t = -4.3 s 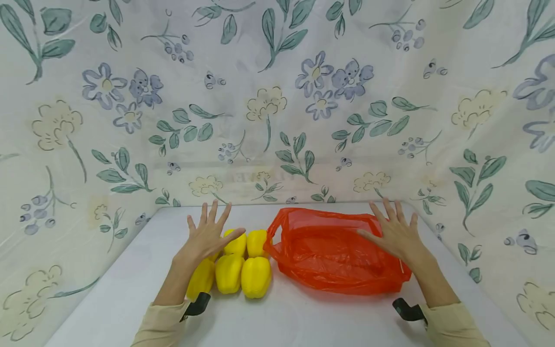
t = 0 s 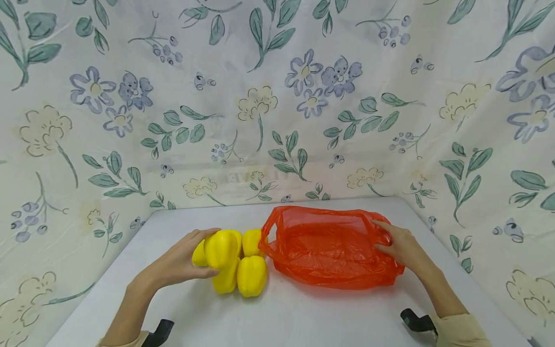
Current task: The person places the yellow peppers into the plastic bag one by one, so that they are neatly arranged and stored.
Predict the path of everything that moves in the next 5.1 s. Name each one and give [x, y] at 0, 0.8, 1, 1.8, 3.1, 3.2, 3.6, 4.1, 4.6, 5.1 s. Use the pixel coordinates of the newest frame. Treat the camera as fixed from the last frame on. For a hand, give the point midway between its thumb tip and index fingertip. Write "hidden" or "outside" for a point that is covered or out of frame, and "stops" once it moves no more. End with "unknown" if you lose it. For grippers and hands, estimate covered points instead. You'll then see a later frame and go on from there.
yellow bell pepper: [221, 250] [274, 239] [284, 237] [321, 239] [344, 238] [346, 238] [354, 237] stops
left hand: [214, 251] [268, 240] [278, 238] [317, 238] [342, 237] [344, 237] [355, 239] stops

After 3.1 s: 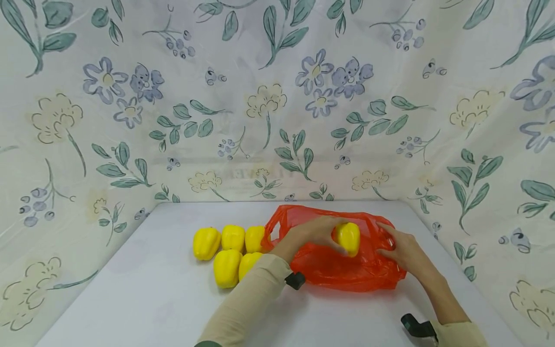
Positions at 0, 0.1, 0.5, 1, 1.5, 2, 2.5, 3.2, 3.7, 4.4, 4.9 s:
yellow bell pepper: [348, 239] [350, 239] [358, 239] stops
left hand: [346, 238] [348, 238] [359, 240] [360, 240] [358, 237] [357, 238] [327, 236] [243, 240] [220, 254] [223, 268] [221, 267]

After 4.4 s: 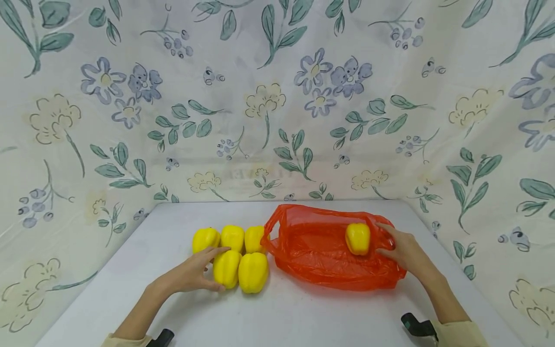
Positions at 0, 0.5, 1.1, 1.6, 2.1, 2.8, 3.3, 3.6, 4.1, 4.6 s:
yellow bell pepper: [226, 269] [226, 268] [224, 254] [249, 241] [286, 234] [328, 233] [331, 235] stops
left hand: [222, 269] [220, 268] [219, 255] [243, 243] [281, 236] [323, 233] [328, 235] stops

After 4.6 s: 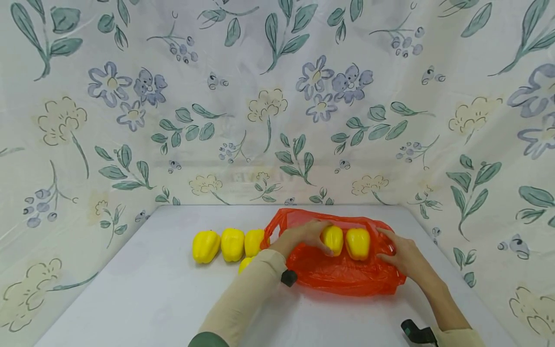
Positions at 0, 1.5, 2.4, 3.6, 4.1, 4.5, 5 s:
yellow bell pepper: [247, 269] [247, 269] [247, 269] [254, 276] [250, 265] [252, 252] [265, 242]
left hand: [328, 239] [289, 242] [250, 269] [249, 275] [242, 264] [244, 252] [256, 240]

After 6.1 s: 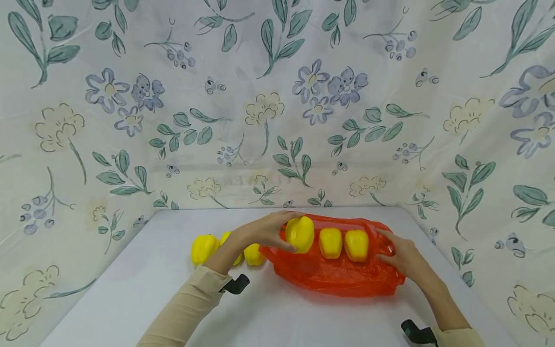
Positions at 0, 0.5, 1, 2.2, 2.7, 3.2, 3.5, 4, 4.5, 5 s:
left hand: [295, 233] [297, 234] [300, 240] [301, 238] [302, 237] [301, 235] [297, 235] [253, 231] [205, 241] [201, 248]

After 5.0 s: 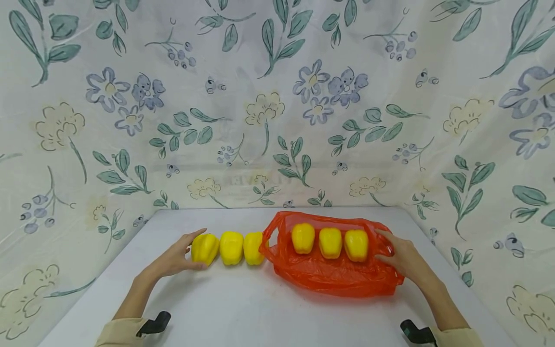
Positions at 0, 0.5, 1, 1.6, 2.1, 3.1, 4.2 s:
yellow bell pepper: [205, 250] [205, 249] [204, 247] [208, 230] [228, 218] [292, 225] [329, 244]
left hand: [201, 248] [202, 248] [201, 246] [205, 228] [225, 217] [289, 225] [329, 244]

